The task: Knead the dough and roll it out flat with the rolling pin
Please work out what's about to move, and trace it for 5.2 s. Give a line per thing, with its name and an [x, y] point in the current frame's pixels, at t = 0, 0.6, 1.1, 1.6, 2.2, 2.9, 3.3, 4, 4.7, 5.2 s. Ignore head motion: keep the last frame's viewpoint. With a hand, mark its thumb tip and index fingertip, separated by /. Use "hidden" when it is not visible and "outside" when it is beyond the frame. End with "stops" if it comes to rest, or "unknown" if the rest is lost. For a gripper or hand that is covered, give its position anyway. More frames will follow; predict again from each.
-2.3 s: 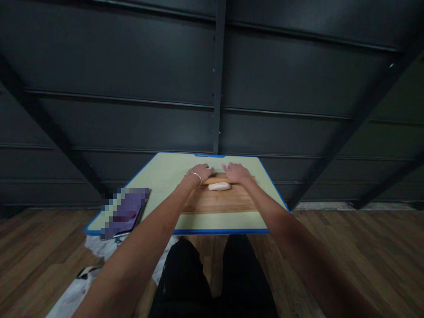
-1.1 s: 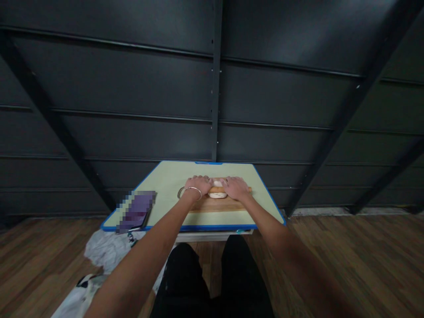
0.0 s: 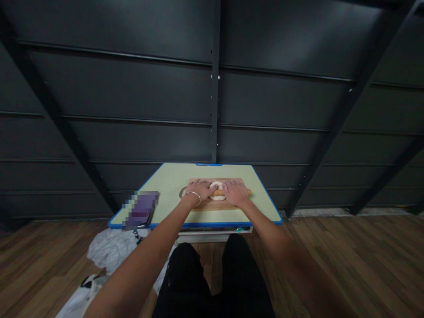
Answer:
right hand: [223, 185]/[225, 187] [223, 187]/[226, 189] [223, 188]/[226, 189] [224, 192]/[228, 190] [223, 195]/[225, 186] [222, 193]/[223, 185] [221, 190]/[222, 186] [221, 187]/[225, 185] stops

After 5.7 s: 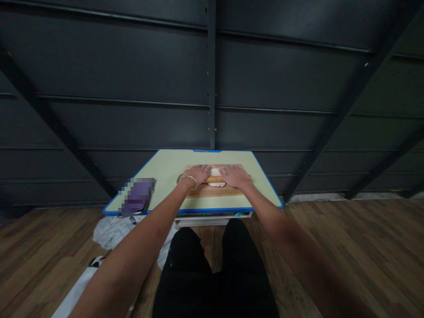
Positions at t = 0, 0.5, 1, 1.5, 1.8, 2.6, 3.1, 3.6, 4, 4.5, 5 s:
wooden rolling pin: [215, 179] [216, 178] [216, 178] [215, 176] [215, 175] [215, 174] stops
left hand: [207, 172]/[209, 171] [208, 169]/[208, 169] [208, 165]/[207, 167] [208, 166]/[209, 166] [208, 162]/[206, 166] unknown
right hand: [219, 170]/[224, 171] [219, 168]/[225, 170] [219, 166]/[225, 169] [218, 164]/[224, 161] [219, 163]/[223, 163] [215, 161]/[219, 165] [217, 154]/[224, 162] [218, 154]/[223, 160] stops

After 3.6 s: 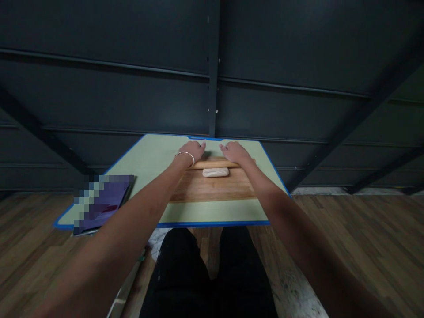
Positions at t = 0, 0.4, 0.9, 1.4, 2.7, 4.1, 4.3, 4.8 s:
right hand: [219, 144]/[225, 151] [219, 148]/[224, 152] [219, 147]/[223, 151] [218, 147]/[221, 151] [218, 144]/[220, 147] stops

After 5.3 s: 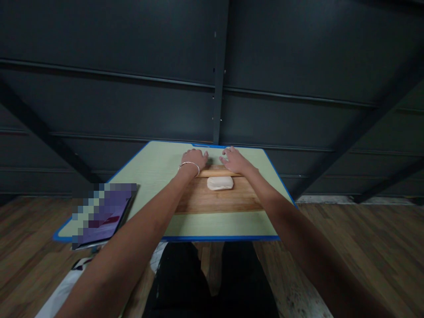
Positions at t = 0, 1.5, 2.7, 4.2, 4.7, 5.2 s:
left hand: [207, 153]/[199, 158] [208, 160]/[206, 159] [210, 158]/[203, 159] [211, 163]/[202, 162] [209, 167]/[205, 167] [207, 172]/[207, 173]
right hand: [220, 158]/[221, 156] [220, 161]/[222, 161] [219, 162]/[222, 162] [220, 165]/[225, 164] [222, 167]/[223, 170] [218, 171]/[219, 172]

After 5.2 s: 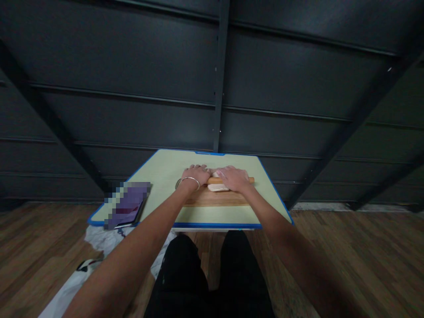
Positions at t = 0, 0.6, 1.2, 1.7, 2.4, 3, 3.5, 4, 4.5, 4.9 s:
wooden rolling pin: [217, 180] [216, 182] [217, 184] [217, 184] [217, 187] [216, 188] [217, 190] stops
left hand: [208, 174]/[208, 176] [206, 177]/[208, 178] [205, 180]/[206, 179] [208, 181]/[206, 181] [209, 181]/[204, 184] [208, 185]/[204, 186] [209, 187]/[208, 183] [212, 191]/[210, 188] [217, 191]/[214, 189] [218, 189]/[213, 191]
right hand: [218, 172]/[218, 175] [216, 177]/[214, 175] [214, 187]/[216, 173] [213, 191]/[215, 173] [218, 191]/[214, 177] [219, 194]/[216, 183] [219, 197]/[217, 186] stops

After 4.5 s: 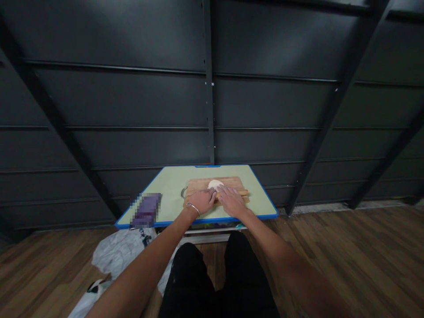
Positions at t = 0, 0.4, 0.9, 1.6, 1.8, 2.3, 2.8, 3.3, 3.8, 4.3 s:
left hand: [215, 194]/[213, 194] [216, 193]/[212, 196] [214, 193]/[215, 195] [212, 192]/[211, 195] [213, 194]/[213, 195] [213, 192]/[216, 192] [215, 190]/[215, 192] [213, 188]/[215, 192] stops
right hand: [220, 197]/[217, 188] [218, 197]/[217, 191] [217, 197]/[218, 190] [216, 199]/[219, 190] [217, 199]/[219, 192] [216, 195]/[220, 184] [216, 196]/[219, 189] [219, 188]/[219, 189] [218, 186]/[217, 187] [219, 185]/[217, 183]

